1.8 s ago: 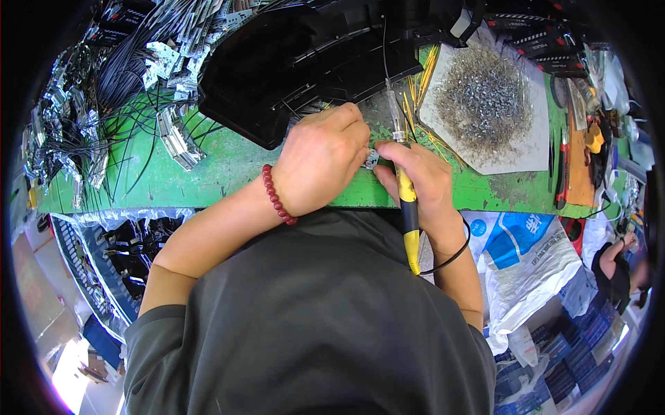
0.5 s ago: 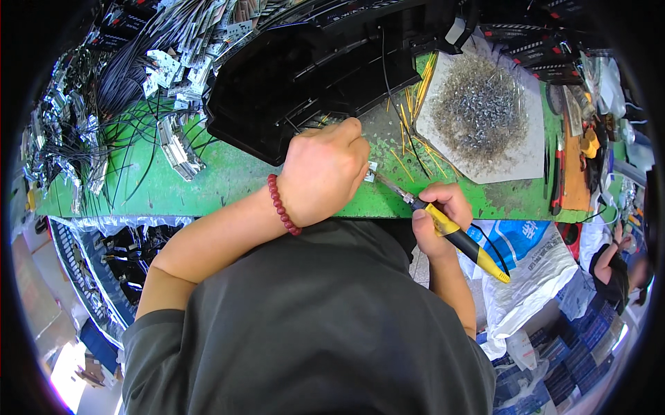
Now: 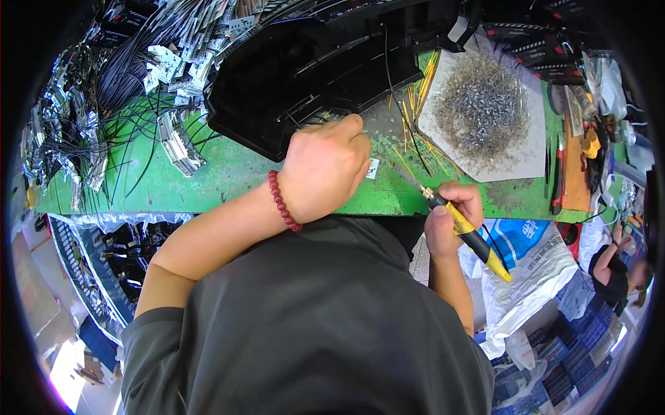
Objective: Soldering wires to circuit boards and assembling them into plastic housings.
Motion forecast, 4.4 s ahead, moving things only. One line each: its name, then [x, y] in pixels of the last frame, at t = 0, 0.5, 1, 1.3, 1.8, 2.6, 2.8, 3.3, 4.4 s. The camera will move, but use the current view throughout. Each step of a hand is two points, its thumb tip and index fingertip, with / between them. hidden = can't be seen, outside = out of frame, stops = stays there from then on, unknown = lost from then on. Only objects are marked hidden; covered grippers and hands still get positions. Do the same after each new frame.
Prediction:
yellow and black soldering iron: [461, 225] [445, 214] [406, 198] [402, 200] [409, 201] [436, 206] [424, 198] [429, 192] [443, 222]
small white wired circuit board: [371, 168] [371, 168] [373, 168] [372, 168] [373, 163] [380, 165] [384, 167] [384, 159] hidden
left hand: [364, 157]/[355, 157] [362, 158]/[355, 157] [364, 159]/[356, 156] [363, 157]/[356, 155] [362, 158]/[358, 154] [361, 159]/[359, 154] [367, 162]/[363, 157] [361, 168]/[361, 157] [389, 175]/[403, 163]
right hand: [432, 208]/[445, 191] [415, 181]/[423, 171] [382, 180]/[389, 160] [380, 180]/[384, 162] [383, 175]/[387, 159] [395, 176]/[417, 157] [384, 178]/[399, 158] [390, 162]/[408, 135] [415, 188]/[431, 176]

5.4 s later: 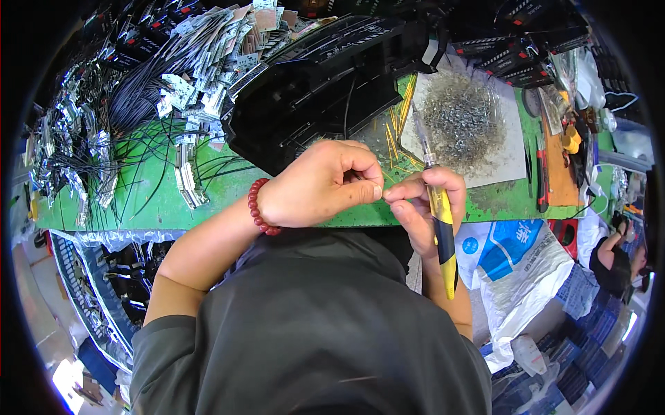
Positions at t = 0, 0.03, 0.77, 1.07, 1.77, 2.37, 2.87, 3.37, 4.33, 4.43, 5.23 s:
yellow and black soldering iron: [442, 216] [441, 216] [423, 219] [447, 223] [444, 232] [446, 232] [444, 233] [441, 233] [439, 231] [445, 234] [391, 208]
left hand: [377, 194]/[368, 192] [376, 195]/[368, 193] [369, 191]/[363, 190] [360, 174]/[359, 171] stops
right hand: [392, 207]/[424, 174] [392, 208]/[423, 174] [386, 198]/[407, 177] [442, 212]/[429, 173] [414, 213]/[424, 203] [420, 215]/[429, 204] [411, 214]/[420, 205] [410, 215]/[420, 206] [410, 214]/[418, 205] [415, 216]/[423, 206] [376, 188]/[369, 173]

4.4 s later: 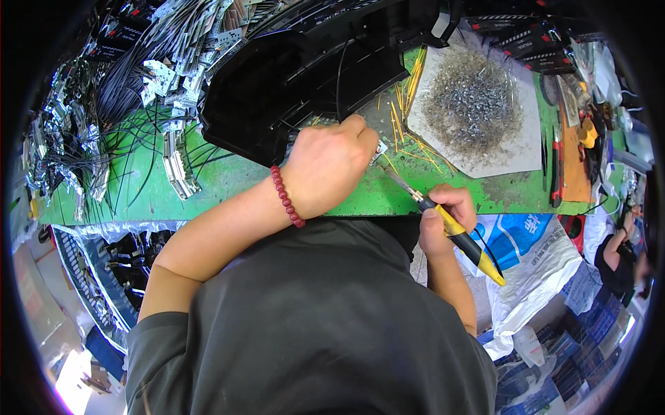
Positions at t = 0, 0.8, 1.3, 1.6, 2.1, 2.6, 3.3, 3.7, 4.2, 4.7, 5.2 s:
yellow and black soldering iron: [454, 228] [395, 200] [415, 203] [462, 229] [539, 224] [518, 242] [508, 235] [445, 166] [444, 152] [458, 149] [469, 204]
black plastic housing: [310, 77] [310, 77] [310, 77] [310, 77] [310, 77] [310, 77] [174, 141] [134, 331] [170, 347] [170, 328] hidden
small white wired circuit board: [380, 149] [373, 149] [367, 149] [399, 171] [518, 164] [501, 184] [235, 290] [171, 370] hidden hidden hidden
bunch of curved silver circuit strips: [179, 165] [179, 165] [179, 165] [179, 165] [190, 83] outside hidden [91, 316] [182, 330] [189, 323] [189, 323]
left hand: [362, 153]/[356, 149] [353, 151]/[349, 148] [352, 169]/[360, 139] [350, 173]/[390, 134] [333, 131]/[376, 114] [329, 19]/[306, 25] [109, 162]/[127, 154] [128, 349]/[126, 348] [159, 342]/[161, 341] [162, 324]/[157, 320] [170, 310]/[174, 309]
right hand: [422, 207]/[431, 196] [379, 176]/[371, 160] [378, 167]/[396, 144] [408, 172]/[450, 160] [518, 171]/[566, 175] [502, 190]/[543, 198] [506, 202]/[521, 166] [405, 122]/[413, 92] [384, 116]/[390, 84] [411, 98]/[419, 67] [446, 120]/[454, 95]

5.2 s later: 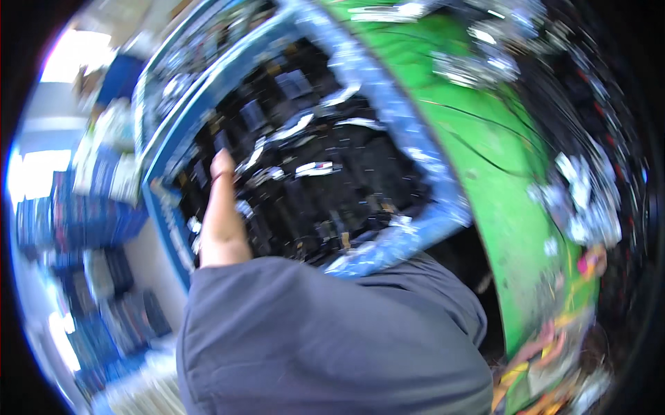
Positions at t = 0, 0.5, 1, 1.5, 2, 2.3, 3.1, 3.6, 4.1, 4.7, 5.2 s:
yellow and black soldering iron: [514, 373] [530, 350] [533, 359] [525, 339] [521, 356] [520, 358] [523, 337] [523, 366] [524, 374] [523, 381] [524, 390]
small square circuit board with black wire: [558, 280] [558, 280] [542, 316] [533, 314] stops
left hand: [222, 155]/[224, 158] [508, 189]/[519, 190] [541, 294]/[545, 296] [557, 262]/[568, 255] [579, 245]/[582, 241] [586, 244]/[588, 240] [522, 264]/[528, 264] [518, 295]/[528, 295] [562, 294]/[566, 295] [589, 247]/[587, 243] [591, 246]/[589, 244]
right hand: [552, 336]/[562, 330] [540, 330]/[551, 327] [537, 330]/[553, 336] [530, 316]/[546, 315] [530, 333]/[542, 333] [532, 334]/[542, 333] [530, 315]/[546, 312] [535, 344]/[542, 341] [534, 356]/[546, 353] [534, 368]/[543, 361] [535, 384]/[544, 370]

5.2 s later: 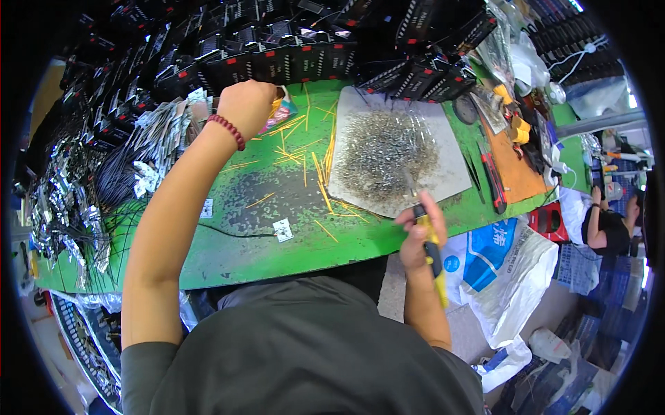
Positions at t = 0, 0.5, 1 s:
yellow and black soldering iron: [429, 239] [473, 197] [471, 195]
right hand: [420, 224]/[423, 189] [449, 172]/[453, 172] [450, 169]/[453, 169]

